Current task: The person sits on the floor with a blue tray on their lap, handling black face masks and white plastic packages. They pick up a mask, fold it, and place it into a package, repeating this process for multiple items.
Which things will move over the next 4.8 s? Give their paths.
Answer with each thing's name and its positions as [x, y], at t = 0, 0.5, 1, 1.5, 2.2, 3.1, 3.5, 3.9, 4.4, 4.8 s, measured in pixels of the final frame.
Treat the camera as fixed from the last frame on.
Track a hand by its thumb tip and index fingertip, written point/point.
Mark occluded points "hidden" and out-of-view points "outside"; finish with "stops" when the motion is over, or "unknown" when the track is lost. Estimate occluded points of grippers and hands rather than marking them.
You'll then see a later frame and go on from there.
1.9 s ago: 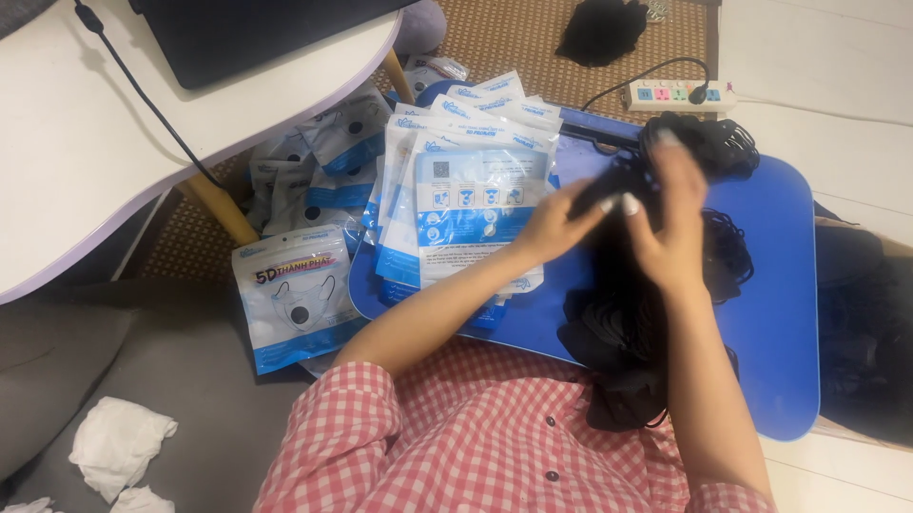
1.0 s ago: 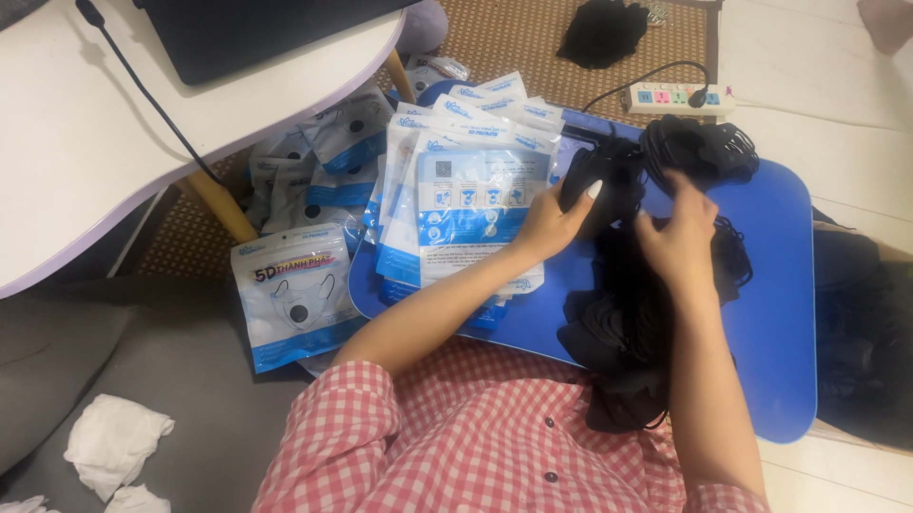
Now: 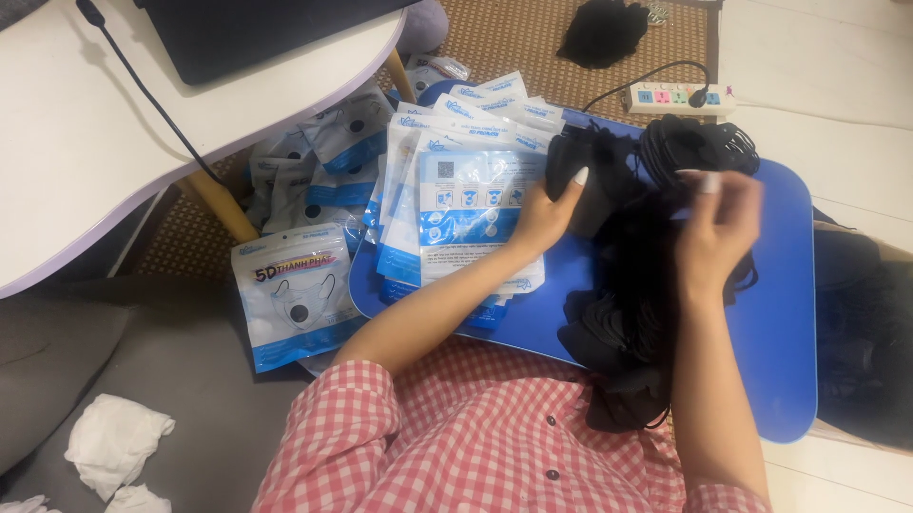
stack of black face masks: [592, 174] [594, 174] [595, 176] [592, 175] [590, 197] [597, 179] [590, 175] [572, 154] [587, 161] [625, 217]
single black face mask: [659, 214] [668, 200] [676, 192] [616, 197] hidden hidden hidden hidden hidden hidden
left hand: [584, 175]/[588, 184] [585, 177]/[589, 176] [586, 178]/[585, 201] [592, 187]/[595, 199] [581, 175]/[596, 187] [597, 169]/[597, 172] [572, 170]/[576, 171] [544, 151]/[553, 149] [564, 164]/[570, 146] [626, 252]/[631, 202]
right hand: [715, 177]/[705, 182] [738, 181]/[746, 179] [723, 182]/[728, 184] [652, 194]/[660, 186] [617, 203]/[619, 168] [620, 202]/[642, 152] [638, 203]/[640, 185] [646, 212]/[648, 208] [689, 184]/[720, 155] [603, 220]/[628, 171]

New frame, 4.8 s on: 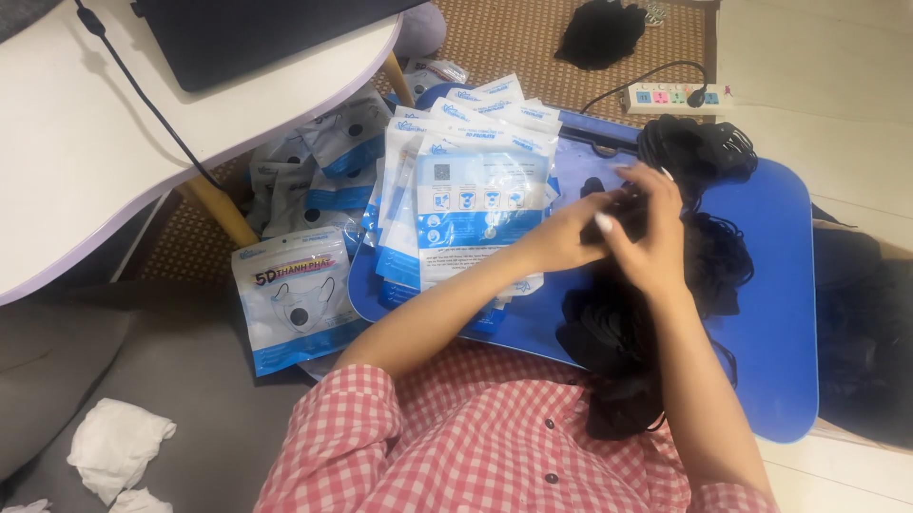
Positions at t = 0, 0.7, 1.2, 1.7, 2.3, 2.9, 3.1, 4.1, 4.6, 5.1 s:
stack of black face masks: [622, 217] [609, 205] [583, 173] [581, 167] [584, 175] [610, 202] [611, 195] [612, 192] [605, 182] [637, 162]
left hand: [624, 251]/[628, 201] [616, 214]/[615, 190] [558, 145]/[557, 143] [545, 142]/[563, 139] [546, 146]/[562, 140] [571, 157]/[582, 217] [580, 176]/[598, 167] [608, 178]/[608, 180] [610, 180]/[596, 185] [491, 269]/[497, 232]
right hand: [600, 219]/[625, 170] [601, 213]/[621, 164] [602, 205]/[656, 171] [634, 187]/[644, 196] [601, 211]/[596, 242] [574, 227]/[554, 241] [578, 236]/[577, 239] [623, 194]/[600, 236] [579, 230]/[626, 159] [638, 192]/[631, 193]

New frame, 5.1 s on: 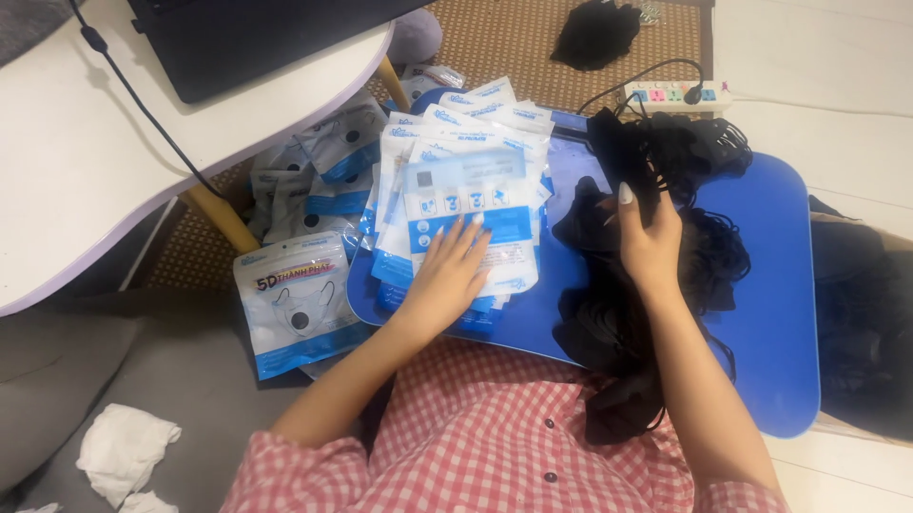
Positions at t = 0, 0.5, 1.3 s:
stack of black face masks: [625, 160] [633, 162] [589, 175]
white and blue plastic package: [469, 224] [474, 232] [515, 142]
left hand: [485, 270]/[490, 233] [472, 286]/[491, 262] [549, 178]/[556, 180]
right hand: [626, 189]/[620, 190] [636, 186]/[627, 194] [589, 206]/[582, 224]

